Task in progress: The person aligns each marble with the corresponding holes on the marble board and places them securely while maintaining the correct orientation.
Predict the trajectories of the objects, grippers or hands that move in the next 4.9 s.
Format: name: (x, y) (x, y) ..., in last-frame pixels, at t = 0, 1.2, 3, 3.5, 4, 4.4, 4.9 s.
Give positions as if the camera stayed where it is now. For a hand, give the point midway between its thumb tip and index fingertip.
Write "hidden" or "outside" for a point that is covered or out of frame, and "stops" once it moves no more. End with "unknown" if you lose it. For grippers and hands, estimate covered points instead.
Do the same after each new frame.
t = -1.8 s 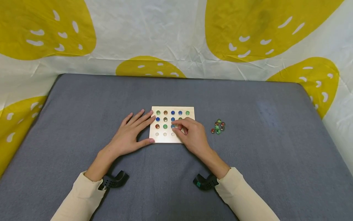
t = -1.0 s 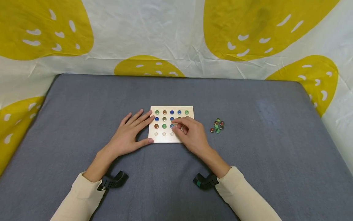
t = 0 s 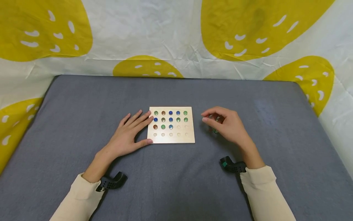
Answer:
red glass marble: hidden (211, 130) (210, 131) (209, 130) (204, 129) (199, 128) (191, 126)
right hand: (207, 118) (215, 131) (214, 132) (213, 131) (208, 130) (202, 130) (194, 128)

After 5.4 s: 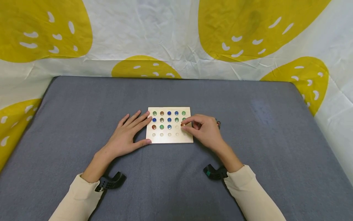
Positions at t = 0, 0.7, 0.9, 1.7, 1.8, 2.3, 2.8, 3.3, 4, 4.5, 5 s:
right hand: (185, 127) (181, 128) (179, 129) (179, 129) (179, 129) (179, 129) (180, 129) (187, 127) (216, 127) (220, 133) (218, 134)

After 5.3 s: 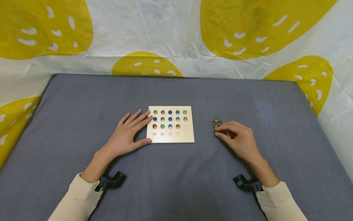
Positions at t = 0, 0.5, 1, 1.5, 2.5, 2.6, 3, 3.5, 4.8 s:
green glass marble: (215, 131) (214, 133) (213, 135) (212, 135) (211, 134) (211, 134) (210, 131) (206, 128) (189, 124)
right hand: (220, 133) (219, 134) (217, 136) (216, 137) (215, 136) (216, 136) (214, 133) (210, 130) (192, 126)

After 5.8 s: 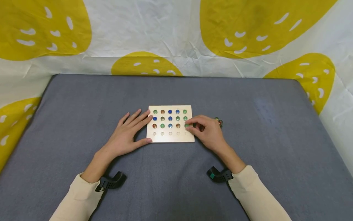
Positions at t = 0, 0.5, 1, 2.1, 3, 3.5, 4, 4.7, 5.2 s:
right hand: (190, 126) (189, 126) (189, 126) (208, 114) (229, 116) (226, 119) (227, 118) (229, 121) (228, 121)

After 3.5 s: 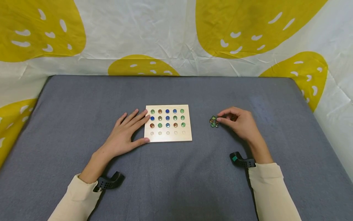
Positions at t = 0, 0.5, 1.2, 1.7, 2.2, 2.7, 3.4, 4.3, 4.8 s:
amber glass marble: (217, 120) (219, 120) (221, 120) (220, 120) (221, 120) (217, 121) (218, 125) (217, 126) (204, 129)
dark smoky glass marble: (217, 125) (217, 125) (217, 125) (217, 125) (217, 125) (217, 125) (217, 130) (216, 135) (216, 135)
right hand: (222, 118) (224, 117) (226, 120) (225, 120) (224, 121) (225, 119) (223, 126) (222, 127) (207, 131)

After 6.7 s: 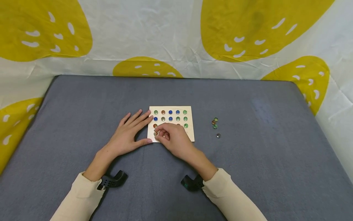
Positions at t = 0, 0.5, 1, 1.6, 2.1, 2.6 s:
right hand: (158, 135) (157, 133) (157, 133) (157, 132) (166, 125) (192, 118)

